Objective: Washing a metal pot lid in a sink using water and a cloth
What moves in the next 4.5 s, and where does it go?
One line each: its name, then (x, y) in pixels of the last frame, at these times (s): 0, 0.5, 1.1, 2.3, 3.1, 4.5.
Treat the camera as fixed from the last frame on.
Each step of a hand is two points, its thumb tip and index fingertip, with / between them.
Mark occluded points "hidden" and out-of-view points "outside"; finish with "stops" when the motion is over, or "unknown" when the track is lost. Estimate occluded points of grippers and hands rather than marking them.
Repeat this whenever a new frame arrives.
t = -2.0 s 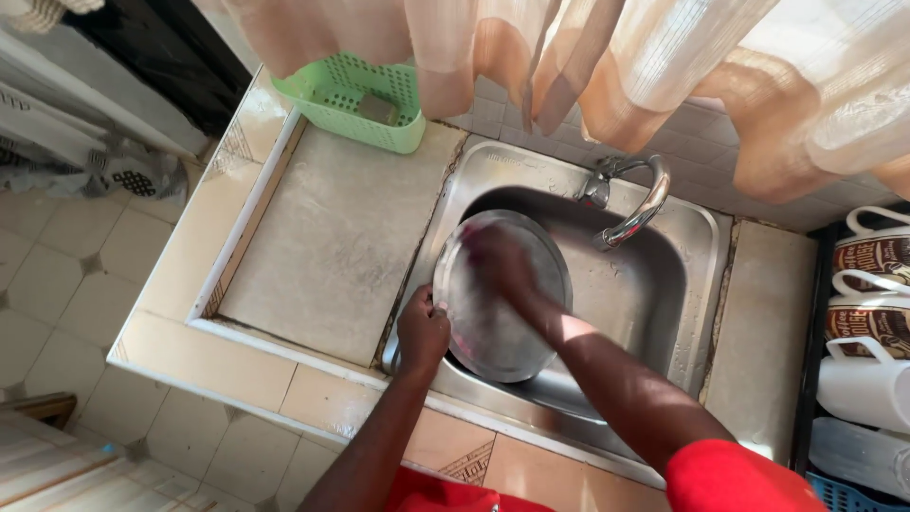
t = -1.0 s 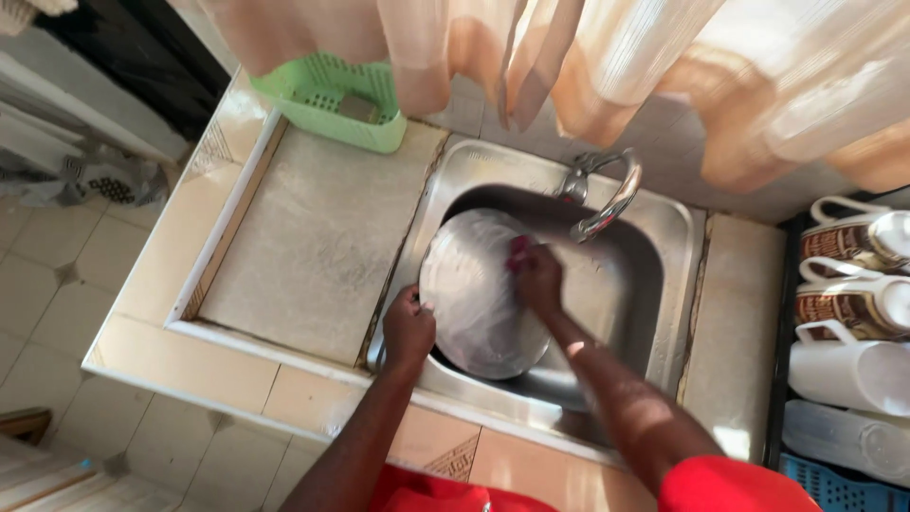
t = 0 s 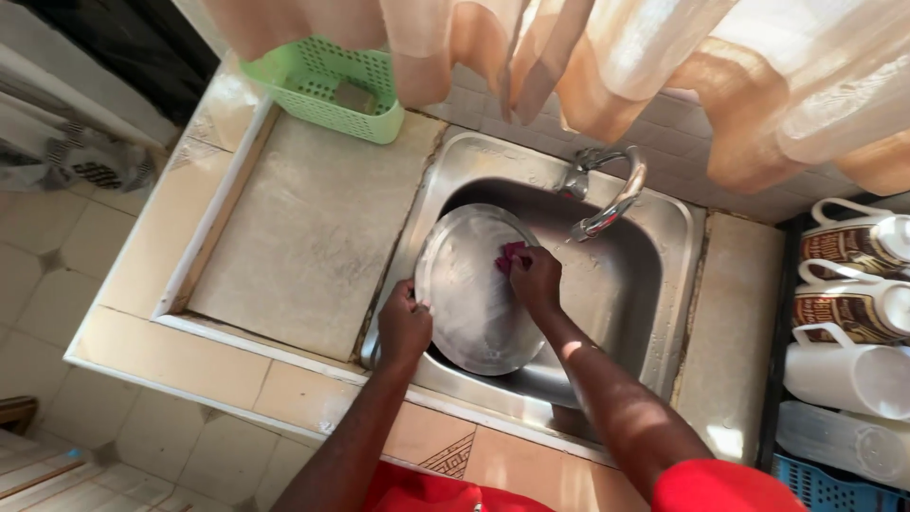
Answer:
round metal pot lid: (482, 289) (483, 292) (496, 317) (482, 282) (475, 273) (476, 275)
magenta dish cloth: (509, 257) (484, 234) (503, 243) (459, 261) (451, 339) (542, 288)
right hand: (507, 263)/(505, 263) (486, 238)/(483, 238) (499, 248)/(499, 247) (459, 267)/(452, 254) (452, 351)/(451, 340) (534, 289)/(536, 290)

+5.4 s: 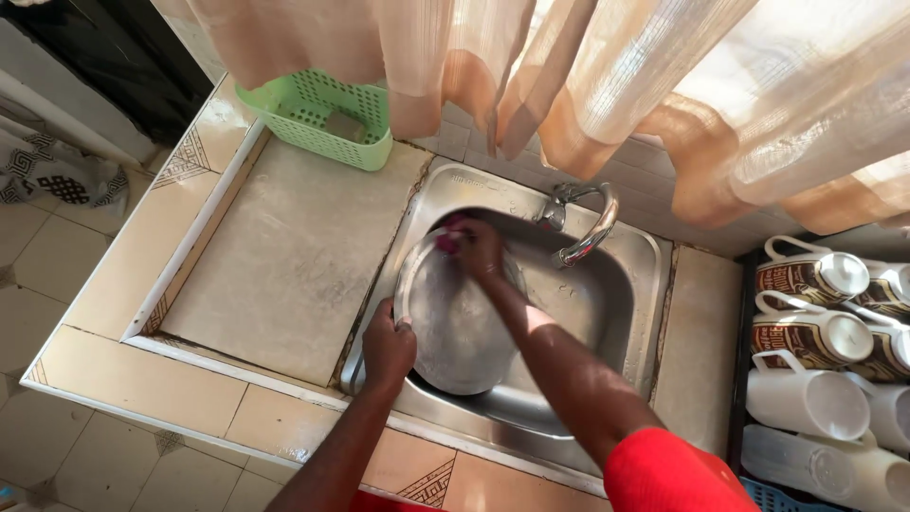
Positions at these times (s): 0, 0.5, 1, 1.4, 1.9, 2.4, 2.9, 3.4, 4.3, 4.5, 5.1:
round metal pot lid: (459, 310) (460, 310) (459, 303) (456, 305) (465, 318) (461, 317) (459, 318) (456, 325) (391, 320) (325, 332) (375, 325)
magenta dish cloth: (451, 236) (501, 320) (460, 356) (497, 260) (447, 350) (415, 328) (520, 316) (392, 296) (520, 363) (533, 376) (473, 172)
left hand: (405, 320)/(406, 301) (403, 318)/(405, 302) (398, 313)/(399, 297) (402, 322)/(392, 302) (405, 328)/(407, 308) (402, 320)/(406, 307) (404, 319)/(401, 306) (390, 317)/(400, 304) (301, 350)/(311, 326) (236, 392)/(234, 370) (278, 372)/(281, 358)
right hand: (450, 236)/(451, 231) (501, 314)/(496, 318) (451, 367)/(453, 357) (491, 261)/(490, 260) (440, 353)/(442, 344) (421, 336)/(421, 329) (521, 309)/(518, 311) (398, 310)/(396, 304) (531, 364)/(529, 362) (547, 372)/(539, 374) (527, 271)/(520, 251)

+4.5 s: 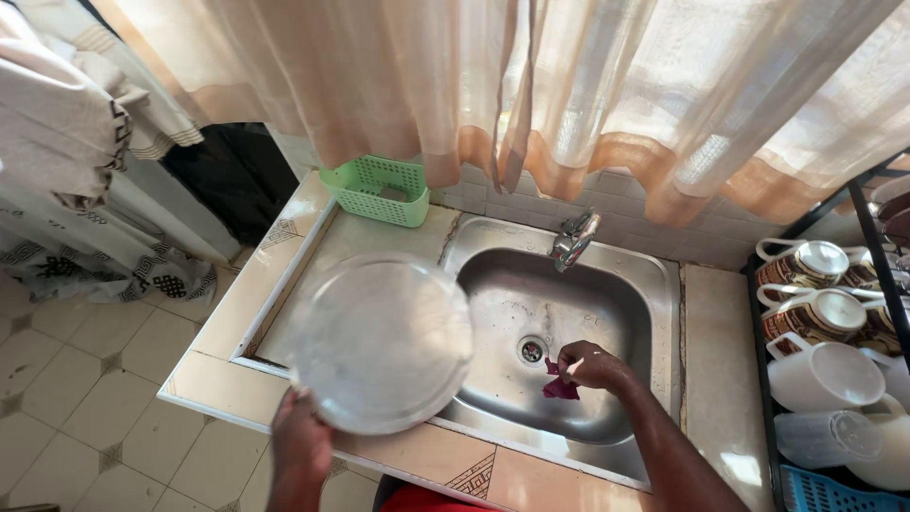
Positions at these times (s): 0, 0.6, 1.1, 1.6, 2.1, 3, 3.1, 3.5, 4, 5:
round metal pot lid: (381, 344) (420, 340) (548, 365) (603, 361) (595, 368) (529, 346) (520, 339) (519, 315) (533, 308) (585, 347)
magenta dish cloth: (560, 380) (484, 215) stops
left hand: (314, 390)/(312, 374) (344, 376)/(347, 366) (453, 348)/(467, 335) (551, 244)/(547, 263) (549, 252)/(562, 260) (450, 325)/(455, 318) (442, 323)/(447, 315) (434, 316)/(439, 311) (448, 312)/(451, 310) (492, 323)/(499, 320)
right hand: (573, 375)/(566, 377) (539, 280)/(534, 269) (635, 364)/(625, 354) (690, 405)/(685, 388) (691, 407)/(680, 394) (607, 374)/(597, 363) (604, 366)/(597, 354) (603, 332)/(598, 319) (618, 315)/(613, 303) (690, 356)/(679, 346)

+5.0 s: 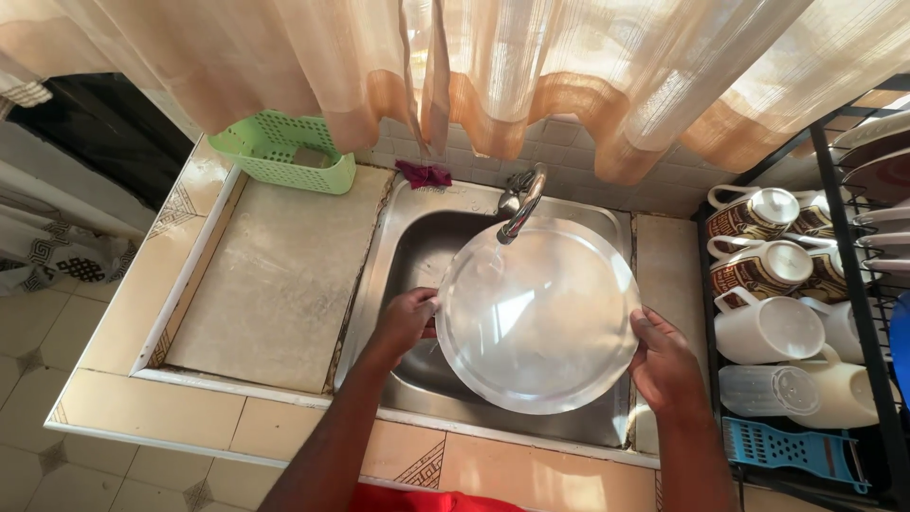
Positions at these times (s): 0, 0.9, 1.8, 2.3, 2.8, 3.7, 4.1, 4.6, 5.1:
round metal pot lid: (537, 316) (498, 301) (493, 290) (498, 283) (512, 292) (510, 299) (509, 296) (509, 295) (498, 296)
left hand: (437, 299)/(445, 294) (421, 277)/(446, 284) (418, 271)/(445, 280) (429, 284)/(445, 293) (446, 298)/(452, 298) (445, 300)/(453, 298) (440, 294)/(451, 295) (433, 287)/(449, 292) (426, 282)/(446, 286)
right hand: (642, 316)/(632, 305) (450, 296)/(483, 257) (431, 324)/(449, 282) (504, 274)/(543, 238) (449, 246)/(478, 208) (456, 248)/(475, 214) (440, 268)/(462, 230) (452, 257)/(468, 219) (433, 276)/(455, 251)

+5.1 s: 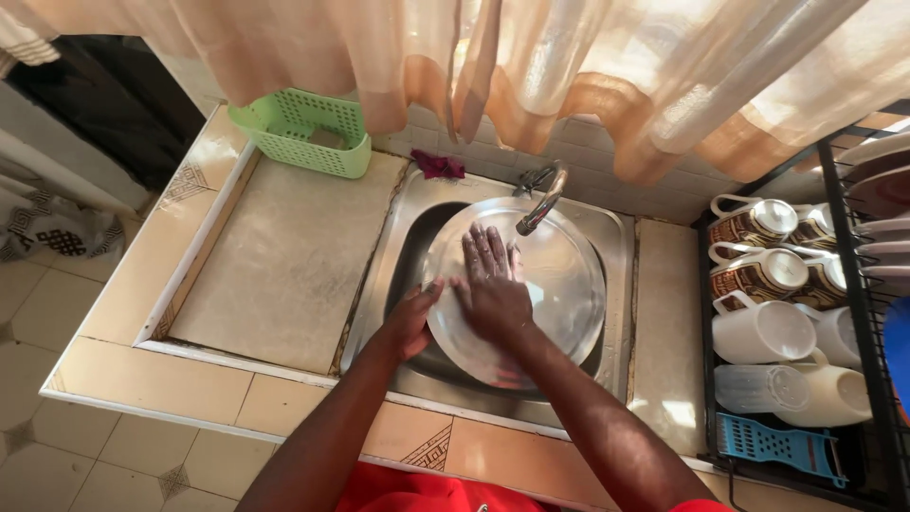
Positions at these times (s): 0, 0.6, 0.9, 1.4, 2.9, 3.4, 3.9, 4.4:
round metal pot lid: (515, 293) (512, 292) (511, 288) (515, 289) (582, 302) (626, 305) (605, 304) (542, 331)
left hand: (446, 275)/(463, 281) (440, 269)/(454, 280) (435, 265)/(450, 275) (440, 268)/(455, 278) (475, 254)/(496, 280) (518, 254)/(526, 262) (530, 241)/(523, 224) (438, 301)/(449, 296)
right hand: (453, 269)/(473, 247) (500, 269)/(508, 245) (509, 269)/(513, 266) (505, 270)/(513, 277) (674, 280)/(663, 288) (730, 309)/(712, 298) (712, 309)/(696, 301) (641, 319)/(628, 312)

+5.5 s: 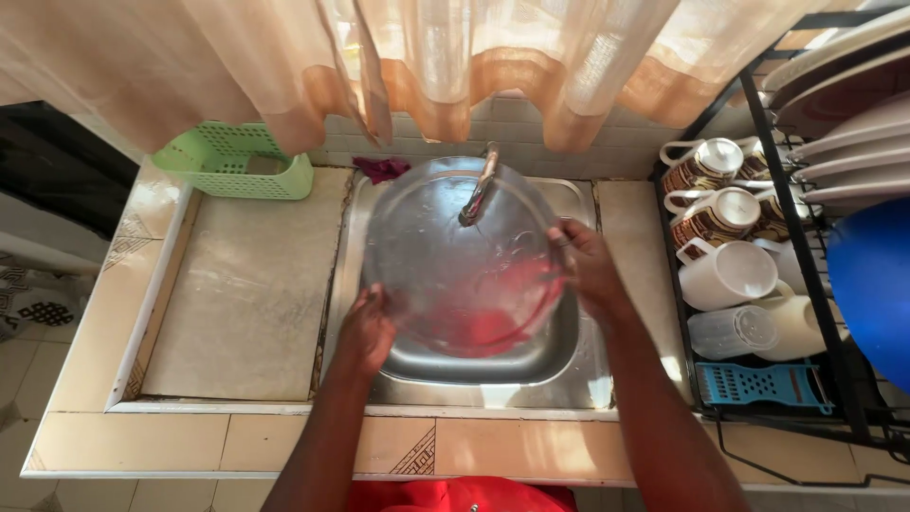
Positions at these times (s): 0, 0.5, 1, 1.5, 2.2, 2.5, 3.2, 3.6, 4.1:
round metal pot lid: (465, 257) (534, 279) (521, 311) (489, 278) (478, 291) (475, 296) stops
left hand: (380, 285)/(384, 285) (453, 278)/(443, 259) (436, 264)/(469, 273) (406, 286)/(409, 269) (397, 296)/(394, 277) (396, 294)/(395, 277) (400, 292)/(402, 275) stops
right hand: (549, 227)/(539, 234) (614, 250)/(598, 251) (595, 353)/(572, 336) (526, 361)/(514, 354) (457, 262)/(484, 222) (413, 293)/(431, 248) (407, 283)/(417, 234) (419, 274)/(434, 227) (438, 228)/(473, 203)

